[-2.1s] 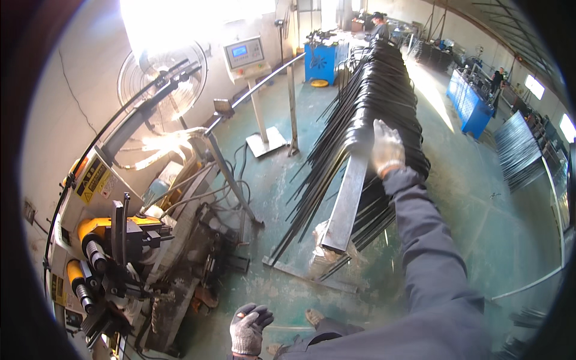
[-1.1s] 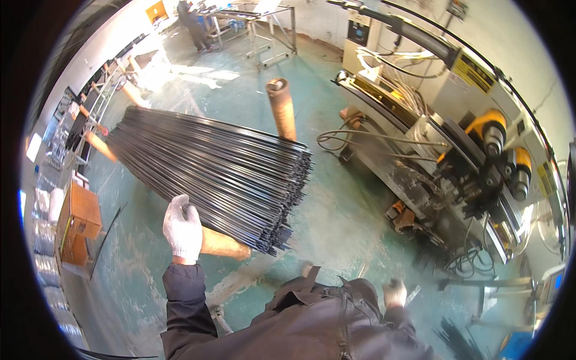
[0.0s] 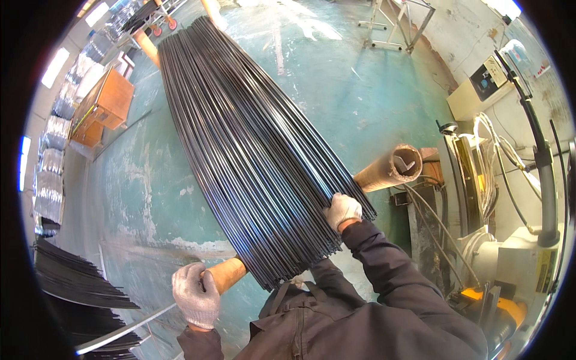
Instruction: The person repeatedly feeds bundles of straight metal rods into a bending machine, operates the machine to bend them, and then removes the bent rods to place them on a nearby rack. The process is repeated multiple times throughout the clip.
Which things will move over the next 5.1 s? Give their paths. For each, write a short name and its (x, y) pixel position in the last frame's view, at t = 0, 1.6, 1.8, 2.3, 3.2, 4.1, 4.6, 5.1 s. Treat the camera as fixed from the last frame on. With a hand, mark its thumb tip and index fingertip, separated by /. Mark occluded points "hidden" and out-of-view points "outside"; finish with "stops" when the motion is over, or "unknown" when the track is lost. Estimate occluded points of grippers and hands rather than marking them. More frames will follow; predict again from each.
bundle of black metal rods: (281, 139) (401, 333) (430, 339) (468, 347) (470, 336) (456, 333) (483, 325) (476, 305)
left hand: (206, 276)/(203, 269) (415, 246)/(420, 242) (472, 284)/(474, 277) (511, 236)/(512, 225) (504, 209)/(502, 216) (498, 216)/(495, 221) (501, 230)/(499, 235) (462, 95)/(465, 103)
right hand: (325, 210)/(337, 204) outside outside outside (457, 346)/(457, 346) (442, 359)/(439, 351) (404, 340)/(404, 340) (388, 337)/(382, 335)

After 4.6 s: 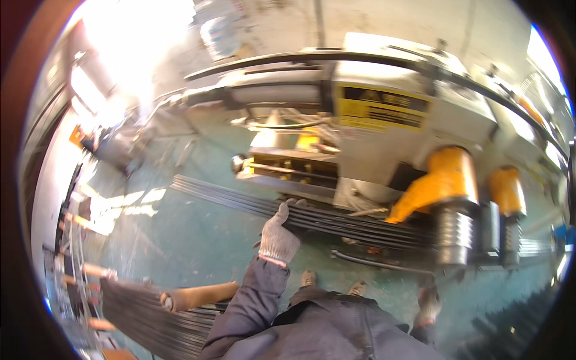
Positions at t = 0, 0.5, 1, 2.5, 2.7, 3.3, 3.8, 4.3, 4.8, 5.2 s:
bundle of black metal rods: (423, 239) (395, 233) (411, 240) (445, 241) (448, 241) (468, 244) (475, 250) (482, 256) stops
left hand: (279, 203)/(293, 200) (175, 183)/(183, 179) (172, 176)/(184, 173) (285, 222)/(297, 214) (269, 213)/(282, 204) (229, 155)/(240, 146) (331, 43)/(323, 18) (527, 112)/(522, 79) stops
right hand: (424, 291)/(427, 289) (402, 312)/(396, 317) (388, 318)/(383, 324) (439, 287)/(437, 287) (470, 270)/(470, 264) (482, 238)/(476, 230) (482, 227)/(480, 220) stops

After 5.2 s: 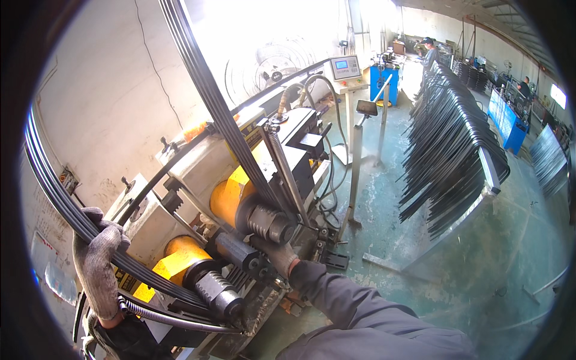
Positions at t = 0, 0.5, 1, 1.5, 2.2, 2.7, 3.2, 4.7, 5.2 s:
bundle of black metal rods: (248, 274) (247, 274) (248, 270) (248, 272) (258, 273) (371, 262) (509, 168) hidden hidden
left hand: (108, 229)/(100, 212) (107, 230)/(100, 213) (88, 234)/(80, 214) (88, 243)/(81, 225) (84, 244)/(79, 234) unknown
right hand: (256, 241)/(250, 238) (252, 245)/(250, 236) (256, 247)/(256, 242) (258, 249)/(257, 240) (256, 258)/(255, 247) (360, 262)/(359, 264) (506, 171)/(509, 168) (401, 309)/(398, 303) outside

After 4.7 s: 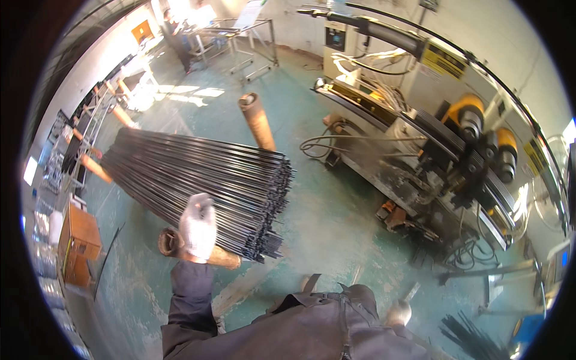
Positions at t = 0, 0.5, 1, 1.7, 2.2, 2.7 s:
bundle of black metal rods: hidden hidden (203, 165) (198, 163) (241, 197) (361, 178)
left hand: (211, 208)/(208, 200) (187, 219)/(183, 213) (184, 222)/(180, 216) (220, 199)/(219, 197) (233, 185)/(240, 188) (251, 98)/(255, 95)
right hand: (396, 297)/(400, 296) (267, 193)/(271, 172) (254, 187)/(258, 180) (252, 182)/(263, 183) (389, 273)/(395, 273) (475, 257)/(481, 251)

